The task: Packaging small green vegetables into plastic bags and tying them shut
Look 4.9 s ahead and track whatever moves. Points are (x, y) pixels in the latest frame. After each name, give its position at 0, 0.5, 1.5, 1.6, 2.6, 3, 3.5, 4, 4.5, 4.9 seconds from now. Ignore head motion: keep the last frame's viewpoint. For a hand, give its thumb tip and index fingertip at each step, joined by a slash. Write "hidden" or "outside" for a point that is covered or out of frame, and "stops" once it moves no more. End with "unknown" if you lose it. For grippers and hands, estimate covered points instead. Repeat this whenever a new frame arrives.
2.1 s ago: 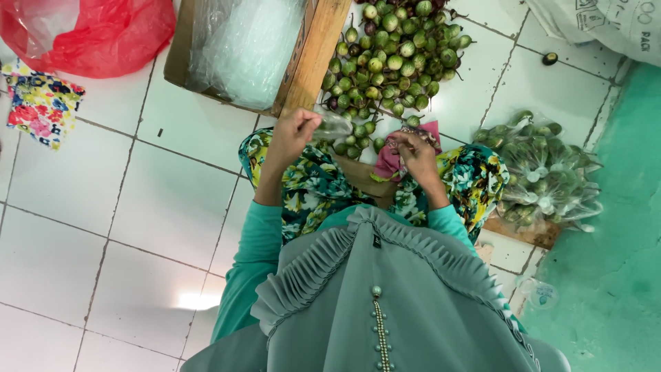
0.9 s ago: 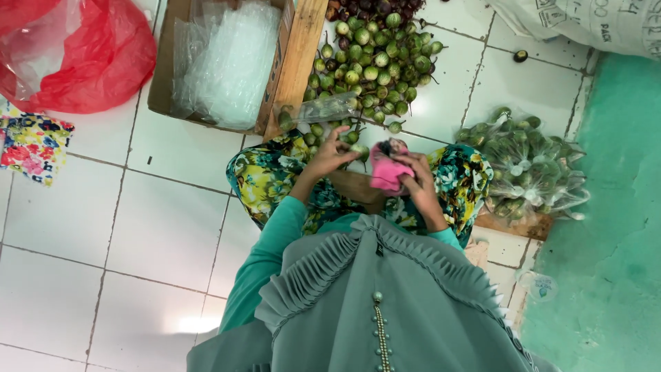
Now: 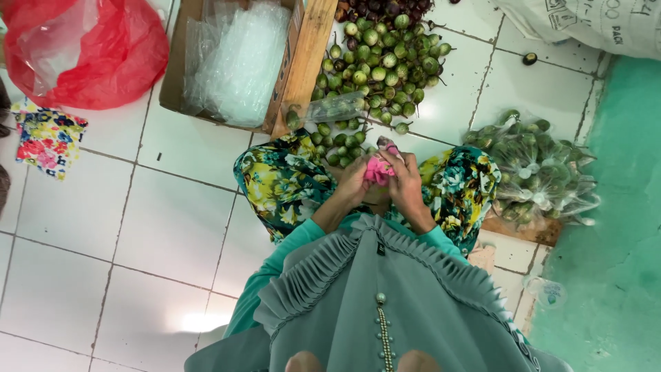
clear plastic bag: (327, 109) (327, 109) (319, 103) (321, 106) (292, 112) (322, 105) (324, 114) stops
pink patterned cloth: (381, 165) (406, 178) (384, 153) (384, 153) (384, 153) (387, 145) (403, 168) (364, 168) (384, 173) (388, 164)
small round green eggplant: (356, 153) (351, 154) (390, 131) (381, 123) hidden hidden hidden hidden hidden hidden
left hand: (367, 154)/(372, 159) (349, 146)/(353, 154) (343, 115)/(346, 109) (337, 117)/(344, 112) (280, 110)/(274, 109) (334, 132)/(338, 126) (323, 146)/(326, 151) (363, 170)/(364, 167) (361, 166)/(369, 166) (378, 168)/(380, 162)
right hand: (391, 167)/(384, 153) (415, 170)/(426, 154) (400, 133)/(405, 133) (391, 127)/(394, 124) (370, 111)/(364, 106) (397, 156)/(390, 150) (423, 178)/(422, 154) (373, 186)/(372, 157) (406, 160)/(406, 156) (381, 175)/(395, 151)

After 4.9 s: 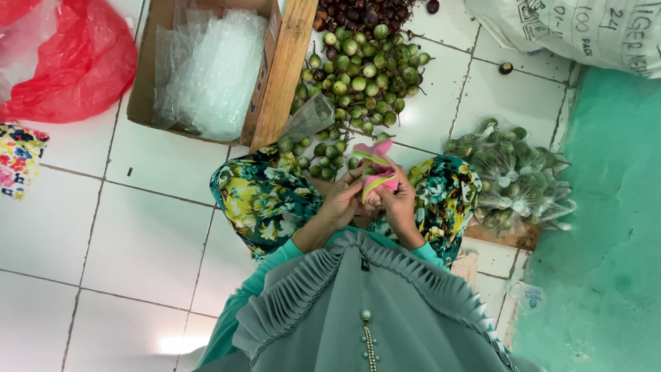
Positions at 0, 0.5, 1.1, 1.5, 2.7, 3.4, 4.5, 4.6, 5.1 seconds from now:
clear plastic bag: (308, 120) (308, 120) (308, 120) (308, 120) (278, 128) (293, 149) (326, 168) (331, 163) (343, 144)
pink patterned cloth: (376, 172) (382, 183) (386, 165) (370, 188) stops
small round green eggplant: hidden hidden hidden (339, 147) hidden (310, 169) (332, 204) (335, 203) (340, 185)
left hand: (366, 175)/(367, 168) (371, 179)/(367, 180) (342, 168)/(347, 182) (325, 152)/(327, 151) (281, 112)/(281, 109) (318, 179)/(331, 132) (357, 169)/(370, 176) (359, 165)/(371, 173) (361, 165)/(372, 166)
right hand: (369, 183)/(382, 158) (396, 165)/(404, 157) (379, 167)/(385, 154) (346, 142)/(347, 143) (285, 130)/(287, 122) (230, 103)/(234, 114) (274, 127)/(281, 99) (284, 124)/(293, 100) (351, 125)/(353, 113)

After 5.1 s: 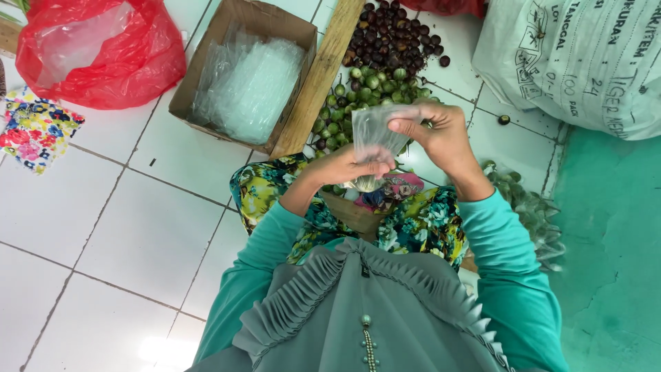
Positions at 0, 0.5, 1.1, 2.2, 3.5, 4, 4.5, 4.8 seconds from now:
clear plastic bag: (376, 145) (377, 186) (369, 185) (367, 192) (344, 216) (346, 218) (341, 224) (357, 210)
left hand: (386, 168)/(394, 172) (376, 204)/(375, 215) (371, 200)/(368, 213) (365, 192)/(368, 203) (357, 209)/(357, 221) (362, 210)/(354, 223) (358, 208)/(344, 225) (361, 205)/(369, 186)
right hand: (386, 128)/(389, 118) (389, 137)/(386, 131) (397, 145)/(395, 107) (383, 163)/(386, 157) (369, 208)/(345, 189) (392, 200)/(387, 193) (364, 226)/(364, 227) (366, 193)/(365, 195)

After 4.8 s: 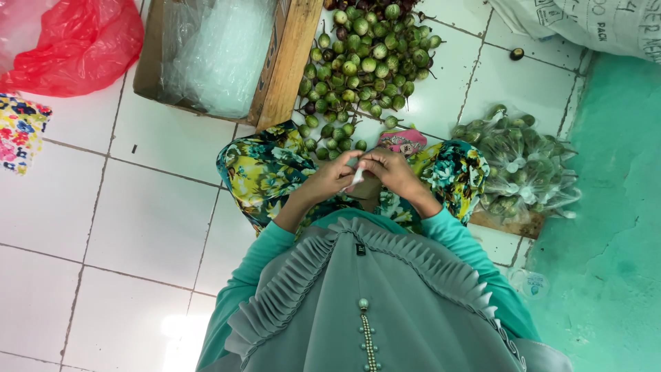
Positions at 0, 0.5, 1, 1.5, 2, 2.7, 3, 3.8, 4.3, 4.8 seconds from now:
clear plastic bag: (353, 181) (351, 178) (351, 184) (348, 183) (344, 184) (370, 181) (423, 171) (610, 188) (540, 170) hidden
left hand: (355, 177)/(363, 154) (346, 165)/(349, 162) (354, 180)/(351, 178) (348, 174)/(346, 177) (346, 176)/(347, 175) (370, 177)/(375, 166) (417, 181)/(430, 164) (560, 205)/(582, 193) (501, 189)/(511, 180) (348, 174)/(349, 172)
right hand: (360, 162)/(360, 164) (353, 173)/(353, 166) (353, 179)/(352, 175) (354, 181)/(354, 154) (346, 181)/(347, 166) (374, 167)/(372, 161) (430, 162)/(427, 153) (619, 205)/(625, 195) (544, 182)/(553, 167) (349, 163)/(340, 159)

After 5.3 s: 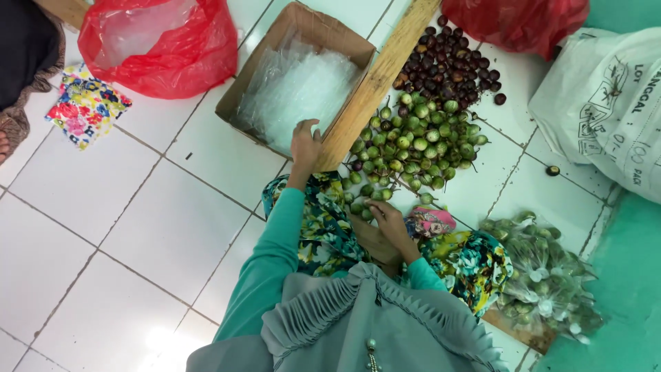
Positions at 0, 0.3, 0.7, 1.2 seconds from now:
clear plastic bag: hidden hidden (295, 118) (373, 163)
left hand: (316, 131)/(317, 122) (304, 134)/(297, 126) (305, 128)/(301, 128) (350, 167)/(347, 166)
right hand: (372, 207)/(366, 200) (395, 222)/(390, 216) (395, 225)/(390, 218) (403, 229)/(413, 209)

